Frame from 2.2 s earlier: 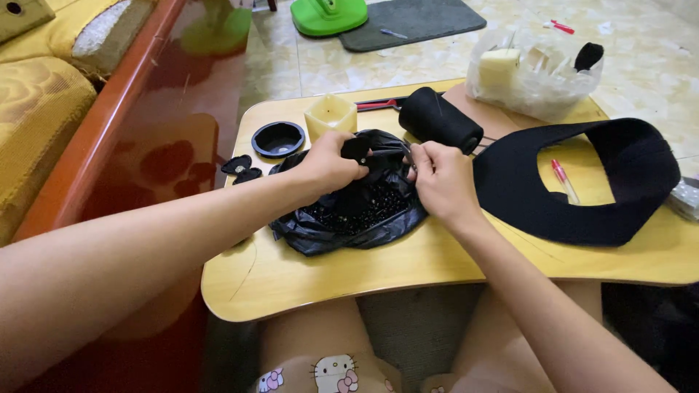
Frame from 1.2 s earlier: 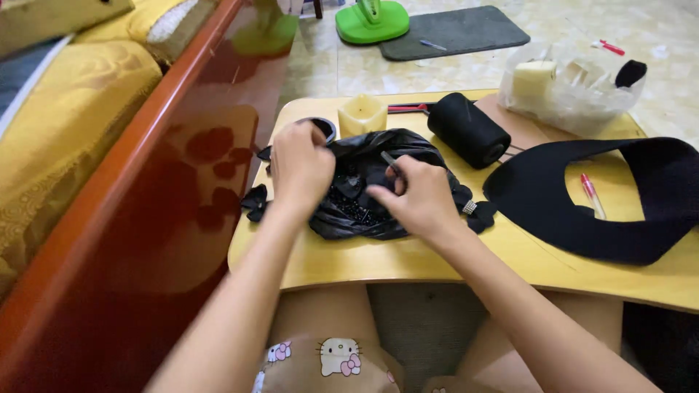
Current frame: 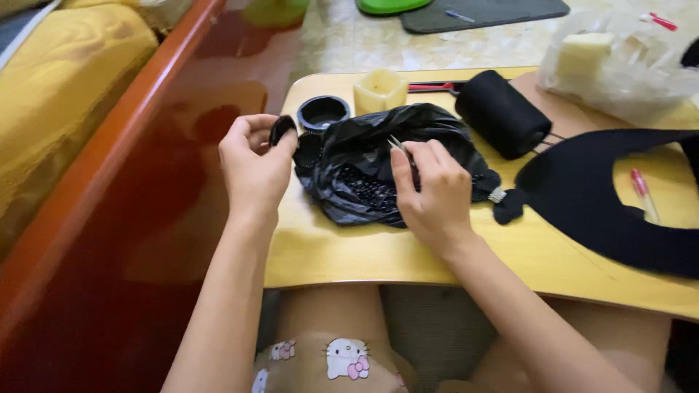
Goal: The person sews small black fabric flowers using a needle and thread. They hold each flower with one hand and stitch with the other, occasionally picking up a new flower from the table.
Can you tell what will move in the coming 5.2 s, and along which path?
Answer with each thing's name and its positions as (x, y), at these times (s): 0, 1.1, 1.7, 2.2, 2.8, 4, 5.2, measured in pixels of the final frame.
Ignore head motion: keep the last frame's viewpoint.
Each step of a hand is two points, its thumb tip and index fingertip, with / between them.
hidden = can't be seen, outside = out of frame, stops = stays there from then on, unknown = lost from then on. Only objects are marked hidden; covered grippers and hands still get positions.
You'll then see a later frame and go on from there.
small metal thread snips: (402, 150) (385, 173) (376, 176) (376, 177) (370, 178) (370, 165) (371, 165)
black fabric flower bow: (282, 130) (358, 169) (358, 173) (353, 173) (358, 181) (361, 181) (353, 170)
left hand: (293, 136)/(283, 124) (350, 170)/(358, 169) (355, 174)/(353, 166) (354, 179)/(351, 169) (356, 178)/(356, 175) (362, 182)/(366, 177) (354, 166)/(359, 168)
right hand: (392, 153)/(398, 151) (380, 178)/(387, 170) (379, 183)/(384, 178) (377, 182)/(380, 177) (378, 180)/(383, 184) (369, 169)/(376, 171) (370, 169)/(373, 165)

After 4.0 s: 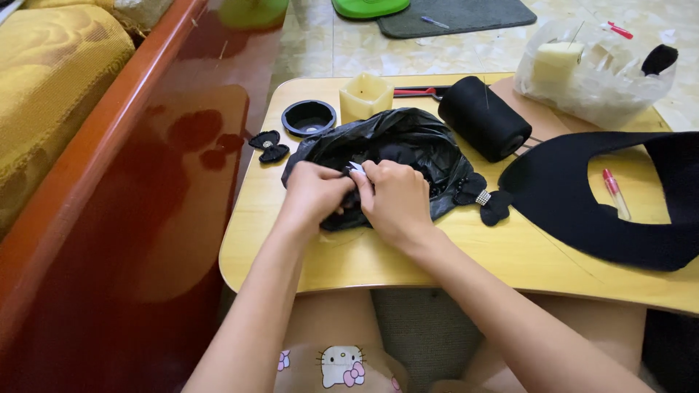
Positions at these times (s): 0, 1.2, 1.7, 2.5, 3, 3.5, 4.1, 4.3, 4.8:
black fabric flower bow: (348, 186) (342, 174) (342, 173) (333, 167) (337, 166) (347, 171) stops
left hand: (349, 186)/(353, 181) (342, 170)/(347, 173) (339, 176)/(342, 173) (336, 175)/(341, 172) (342, 176)/(345, 172) (352, 176)/(354, 183) (335, 166)/(335, 163) (340, 166)/(340, 165) (335, 171)/(337, 170)

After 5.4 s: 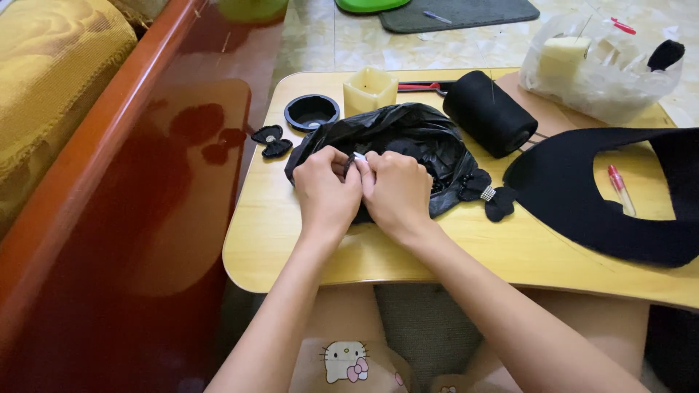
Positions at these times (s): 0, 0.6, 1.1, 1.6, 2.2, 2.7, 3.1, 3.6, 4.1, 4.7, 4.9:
left hand: (352, 163)/(353, 165) (347, 169)/(348, 171) (336, 161)/(337, 160) (336, 163)/(337, 159) (340, 167)/(346, 163) (340, 167)/(346, 167) (350, 167)/(357, 171) (346, 172)/(348, 171) (335, 160)/(344, 160) (344, 169)/(347, 166) (352, 174)/(353, 167)
right hand: (359, 162)/(369, 171) (363, 164)/(370, 173) (369, 174)/(375, 173) (367, 174)/(369, 166) (368, 170)/(370, 172) (362, 170)/(363, 161) (358, 163)/(369, 162) (357, 163)/(367, 162) (363, 157)/(375, 170) (357, 168)/(360, 160) (362, 165)/(366, 162)

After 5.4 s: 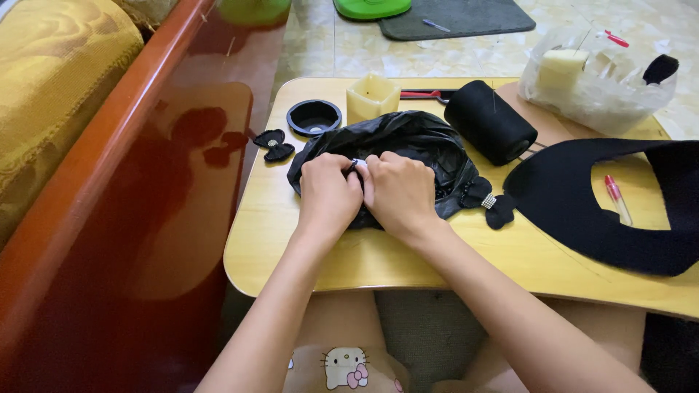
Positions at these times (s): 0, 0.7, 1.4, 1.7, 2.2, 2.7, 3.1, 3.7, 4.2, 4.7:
small metal thread snips: (360, 164) (358, 171) (358, 177) (408, 161) (434, 167) (400, 157) (398, 167) (395, 171) (394, 171) (389, 179)
black fabric flower bow: (351, 168) (347, 176) (351, 176) (374, 139) (392, 151) (383, 149) stops
black fabric flower bow: (273, 145) (273, 145) (273, 145) (273, 145) (273, 145) (285, 152) (293, 158) (305, 140) (358, 173) (363, 178)
left hand: (351, 175)/(356, 172) (342, 182)/(350, 179) (354, 179)/(325, 151) (365, 142)/(364, 136) (395, 155)/(387, 145) (282, 150)/(278, 134) (288, 154)/(260, 132) (326, 130)/(301, 121) (360, 150)/(358, 161) (359, 155)/(357, 167)
right hand: (364, 168)/(375, 175) (362, 177)/(363, 166) (365, 178)/(367, 177) (405, 166)/(412, 158) (431, 171)/(437, 165) (398, 164)/(401, 153) (394, 172)/(398, 161) (393, 175)/(395, 166) (393, 179)/(394, 167) (388, 185)/(390, 176)

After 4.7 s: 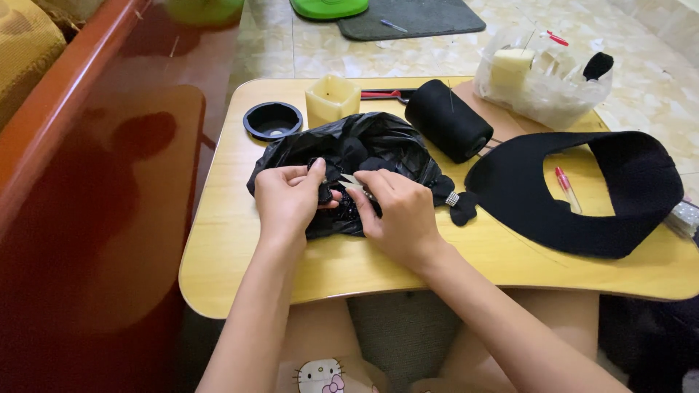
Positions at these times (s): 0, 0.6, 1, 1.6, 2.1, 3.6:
small metal thread snips: (353, 182) (343, 180) (336, 170) (335, 166) (328, 163) (328, 165)
left hand: (321, 159)/(321, 171) (334, 168)/(331, 176) (314, 169)/(317, 176) (312, 170)/(305, 167) (313, 174)/(307, 173) (314, 173)/(316, 175)
right hand: (353, 188)/(354, 179) (349, 186)/(348, 178) (337, 177)/(343, 172) (333, 172)/(338, 166) (328, 169)/(335, 168) (330, 171)/(344, 181)

